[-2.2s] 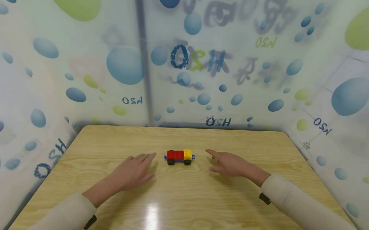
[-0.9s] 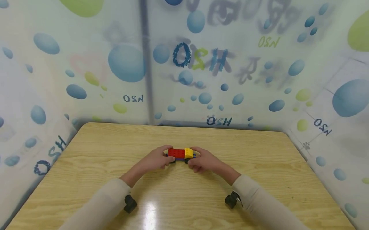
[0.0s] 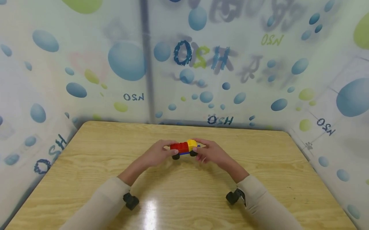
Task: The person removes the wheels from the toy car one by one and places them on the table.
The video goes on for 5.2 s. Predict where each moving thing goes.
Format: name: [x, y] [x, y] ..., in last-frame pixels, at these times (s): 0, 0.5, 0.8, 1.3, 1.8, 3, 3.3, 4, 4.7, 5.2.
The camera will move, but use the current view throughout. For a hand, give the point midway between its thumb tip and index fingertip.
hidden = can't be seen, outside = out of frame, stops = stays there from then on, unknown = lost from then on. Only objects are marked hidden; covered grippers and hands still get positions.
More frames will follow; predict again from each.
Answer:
red, yellow and blue toy car: [183, 148] [184, 139] [185, 137] [185, 136] [186, 138] [185, 142] [184, 141] [177, 139] stops
black toy wheel: [193, 153] [194, 146] [196, 139] [194, 136] hidden [193, 142] [193, 140] [198, 136] [208, 139] [209, 141]
black toy wheel: [176, 157] [176, 151] [178, 149] [179, 149] [181, 153] [181, 160] [182, 159] [176, 157] stops
left hand: [175, 148] [183, 141] [185, 138] [185, 138] [186, 141] [187, 148] [186, 146] [179, 146] stops
right hand: [189, 144] [190, 136] [192, 130] [195, 135] [189, 144] [190, 148] [189, 146] [195, 139] [205, 141] [206, 143]

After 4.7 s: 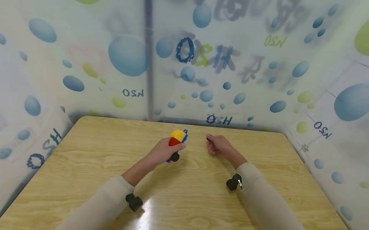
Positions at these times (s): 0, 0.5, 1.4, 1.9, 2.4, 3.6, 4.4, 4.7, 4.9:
red, yellow and blue toy car: [176, 139] [177, 140] [179, 140] [181, 140] [184, 142] [185, 141] [178, 139] [174, 139] [171, 139]
black toy wheel: [175, 157] [175, 157] [177, 157] [178, 158] [182, 161] [187, 156] [206, 143] [211, 139] [215, 137]
left hand: [179, 145] [180, 144] [182, 145] [183, 146] [188, 149] [189, 147] [182, 141] [179, 142] [176, 142]
right hand: [204, 140] [205, 143] [205, 148] [195, 155] [185, 162] [180, 166] [198, 151] [205, 146] [208, 144]

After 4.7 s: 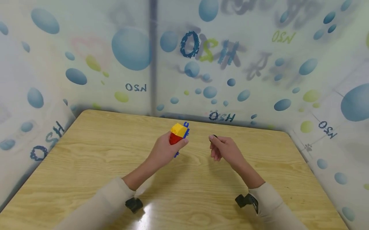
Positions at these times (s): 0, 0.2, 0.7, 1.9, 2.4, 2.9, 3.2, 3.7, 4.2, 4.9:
red, yellow and blue toy car: [177, 135] [174, 135] [175, 136] [177, 136] [182, 140] [188, 146] [190, 148] [190, 145] [186, 140] [184, 144]
black toy wheel: hidden hidden hidden [187, 134] [191, 136] [195, 137] [196, 140] [200, 139] [198, 138] [192, 152]
black toy wheel: hidden hidden hidden hidden hidden hidden hidden [179, 136] [180, 128] [192, 134]
left hand: [182, 139] [179, 139] [177, 139] [181, 139] [184, 142] [187, 148] [187, 150] [186, 141] [182, 136] [185, 138]
right hand: [207, 144] [211, 141] [215, 139] [216, 143] [212, 144] [202, 146] [197, 148] [194, 148] [189, 148] [188, 156]

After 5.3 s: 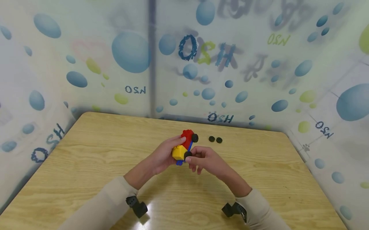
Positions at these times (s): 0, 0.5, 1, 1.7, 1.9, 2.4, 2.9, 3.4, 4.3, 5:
red, yellow and blue toy car: [183, 146] [185, 149] [186, 150] [186, 152] [187, 150] [186, 146] [180, 147] [179, 148] [181, 154] [185, 159]
black toy wheel: [187, 155] [183, 158] [183, 160] [184, 164] [184, 162] [187, 157] [213, 141] [225, 139] stops
black toy wheel: [195, 138] [195, 144] [198, 147] [197, 147] [196, 146] [194, 145] [189, 139] [188, 140] [193, 148] [197, 154]
left hand: [184, 139] [184, 142] [184, 147] [185, 146] [184, 145] [180, 145] [176, 139] [177, 141] [181, 146] [184, 152]
right hand: [184, 160] [180, 164] [177, 166] [179, 172] [180, 171] [180, 167] [206, 148] [220, 142] [221, 142] [215, 148]

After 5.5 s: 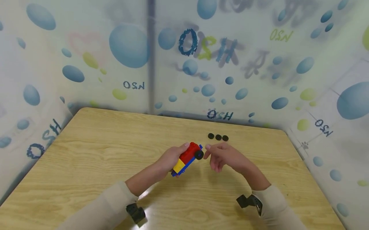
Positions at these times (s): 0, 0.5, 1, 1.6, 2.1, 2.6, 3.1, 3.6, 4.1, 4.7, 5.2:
red, yellow and blue toy car: [186, 158] [189, 159] [190, 157] [187, 153] [183, 150] [185, 151] [188, 153] [189, 153] [188, 158] [188, 165] [190, 168]
black toy wheel: [199, 155] [202, 155] [203, 153] [209, 149] [231, 135] [233, 138] stops
left hand: [186, 152] [192, 153] [191, 153] [187, 148] [185, 145] [186, 146] [190, 149] [189, 150] [186, 152] [188, 159] [191, 162]
right hand: [203, 154] [195, 161] [194, 163] [204, 154] [225, 137] [227, 139] [227, 140] [229, 142] [220, 146] [199, 162] [195, 167]

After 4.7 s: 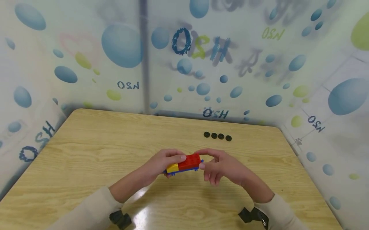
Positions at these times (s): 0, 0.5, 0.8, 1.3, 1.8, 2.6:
red, yellow and blue toy car: [184, 164] [186, 167] [187, 167] [191, 164] [192, 157] [187, 136]
left hand: [183, 158] [186, 161] [185, 161] [179, 159] [176, 154] [172, 133]
right hand: [195, 160] [191, 165] [191, 165] [196, 162] [196, 155] [190, 135]

